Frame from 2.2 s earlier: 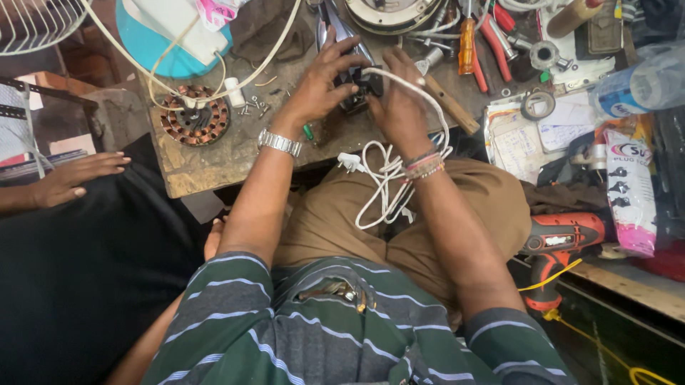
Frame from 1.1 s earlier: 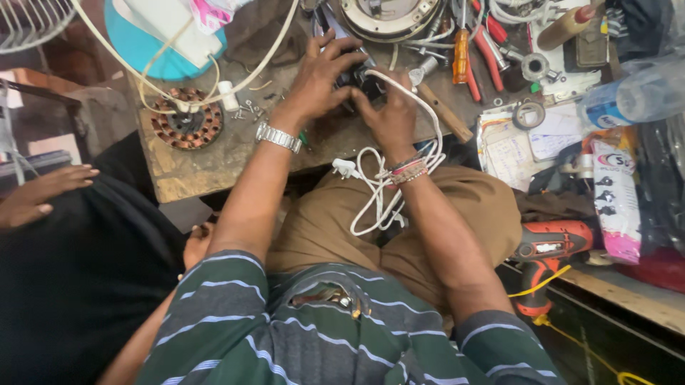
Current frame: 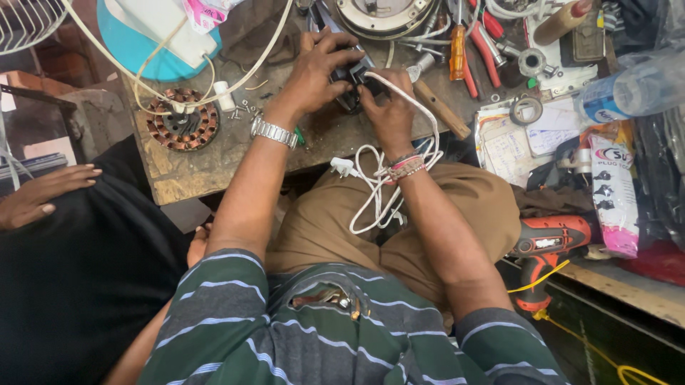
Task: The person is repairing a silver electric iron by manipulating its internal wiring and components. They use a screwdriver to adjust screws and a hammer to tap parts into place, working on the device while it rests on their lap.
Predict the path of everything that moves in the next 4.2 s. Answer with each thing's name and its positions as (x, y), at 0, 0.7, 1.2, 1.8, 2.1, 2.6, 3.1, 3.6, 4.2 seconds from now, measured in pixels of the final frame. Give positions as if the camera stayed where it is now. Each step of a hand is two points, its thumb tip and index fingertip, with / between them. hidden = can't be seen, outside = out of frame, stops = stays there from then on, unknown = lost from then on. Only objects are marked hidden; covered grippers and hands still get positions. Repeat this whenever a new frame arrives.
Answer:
left hand: (345, 92)/(361, 56) (362, 87)/(360, 60) (361, 87)/(362, 63) (354, 93)/(362, 61) (346, 99)/(364, 56) (341, 94)/(363, 54) (341, 92)/(363, 54) (354, 105)/(367, 61) (365, 99)/(363, 68)
right hand: (363, 89)/(372, 73) (371, 85)/(376, 79) (375, 85)/(375, 77) (359, 92)/(376, 72) (362, 92)/(376, 73) (363, 95)/(376, 77) (363, 98)/(378, 83) (364, 97)/(378, 82) (373, 94)/(375, 90)

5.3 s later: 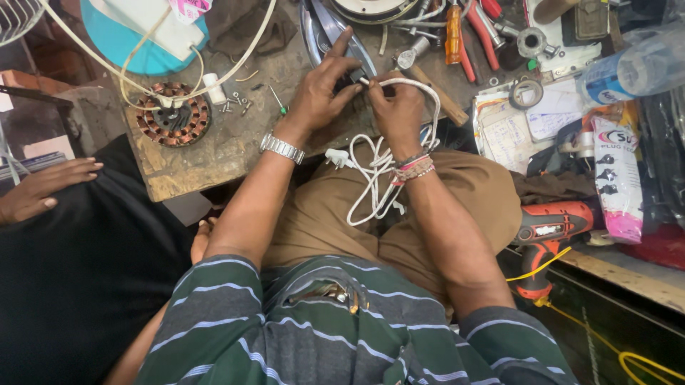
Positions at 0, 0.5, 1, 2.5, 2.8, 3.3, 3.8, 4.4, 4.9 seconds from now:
silver electric iron: (334, 38) (335, 41) (333, 40) (341, 48) (343, 51) (344, 50) (337, 49) stops
left hand: (358, 88)/(357, 63) (358, 93)/(353, 57) (357, 88)/(355, 58) (356, 84)/(314, 27) (339, 90)/(322, 29) (339, 94)/(329, 30) (361, 96)/(341, 35) (357, 87)/(340, 36) (361, 92)/(342, 45)
right hand: (373, 80)/(375, 83) (372, 87)/(377, 84) (364, 89)/(372, 74) (358, 99)/(371, 82) (357, 97)/(375, 83) (353, 93)/(372, 75) (369, 92)/(368, 67) (362, 87)/(364, 56) (368, 79)/(363, 58)

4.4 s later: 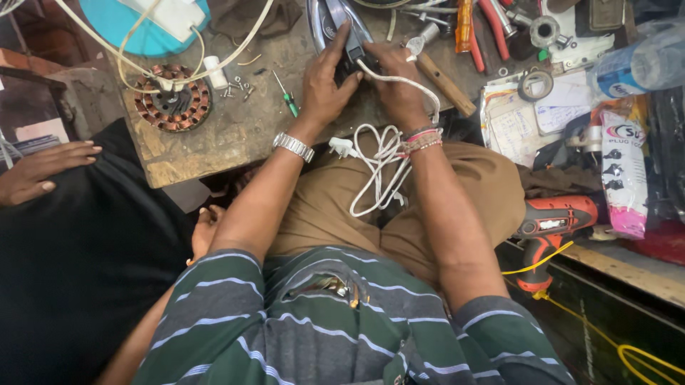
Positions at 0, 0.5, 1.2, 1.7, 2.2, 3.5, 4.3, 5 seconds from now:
left hand: (360, 74)/(344, 19) (364, 79)/(345, 29) (358, 86)/(345, 26) (362, 84)/(347, 31) (360, 80)/(355, 40) (295, 85)/(287, 80) (326, 79)/(328, 89) (365, 78)/(330, 25)
right hand: (365, 74)/(368, 42) (372, 65)/(367, 43) (369, 77)/(367, 43) (370, 67)/(367, 42) (363, 74)/(374, 60) (562, 33)/outside (339, 103)/(339, 81) (377, 88)/(376, 81)

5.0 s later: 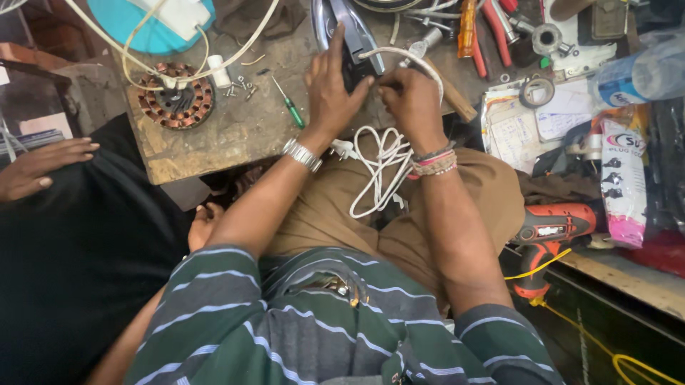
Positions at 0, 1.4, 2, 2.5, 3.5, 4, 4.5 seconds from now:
silver electric iron: (348, 38) (361, 42) (362, 46) (359, 43) (361, 41) (359, 42) (357, 46)
left hand: (369, 82)/(336, 30) (371, 27)/outside (374, 24)/outside (368, 19)/outside (363, 14)/outside (370, 20)/outside (372, 20)/outside
right hand: (380, 92)/(379, 85) (373, 55)/(380, 45) (368, 50)/(379, 44) (372, 49)/(374, 36) (374, 44)/(376, 39) (371, 47)/(375, 38) (370, 50)/(378, 43)

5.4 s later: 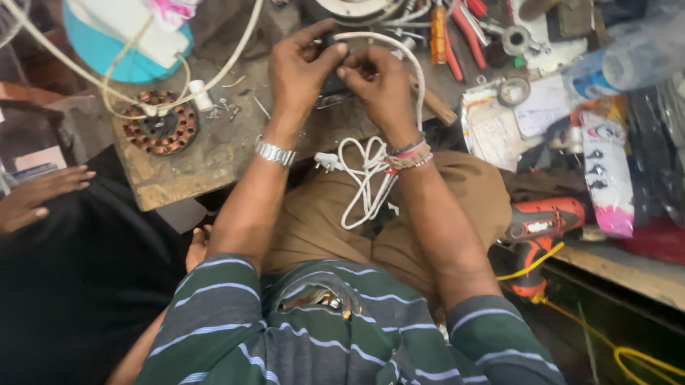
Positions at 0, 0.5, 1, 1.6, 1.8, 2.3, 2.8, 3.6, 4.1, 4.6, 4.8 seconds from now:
silver electric iron: (332, 64) (328, 67) (333, 64) (318, 50) (315, 41) (320, 43) stops
orange-handled screwdriver: (438, 28) (438, 28) (438, 28) (450, 24) (454, 22) (436, 123) (381, 141) (379, 142) (380, 143) (379, 144) (383, 140)
left hand: (342, 50)/(331, 25) (338, 60)/(327, 24) (338, 79)/(316, 28) (334, 93)/(320, 49) (330, 74)/(314, 28) (345, 74)/(321, 28) (340, 74)/(321, 30) (341, 74)/(322, 30) (341, 73)/(323, 32) (341, 77)/(327, 29) (342, 76)/(327, 28)
right hand: (343, 73)/(351, 69) (345, 76)/(348, 65) (466, 68)/(563, 63) (443, 41)/(470, 9) (457, 36)/(464, 17) (426, 133)/(441, 117) (380, 156)/(389, 139) (376, 158)/(386, 136) (388, 148)/(383, 142) (393, 144)/(386, 149) (388, 148)/(386, 153)

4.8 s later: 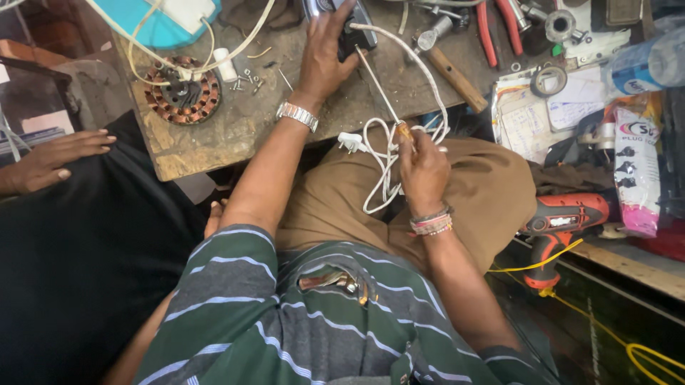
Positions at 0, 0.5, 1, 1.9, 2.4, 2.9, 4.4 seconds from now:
silver electric iron: (342, 21) (343, 21) (340, 14) (338, 8) (339, 6) (339, 8) (341, 14)
right hand: (406, 135)/(402, 139) (408, 134)/(400, 141) (413, 133)/(408, 138) (397, 147)/(413, 144) (407, 139)/(413, 140) stops

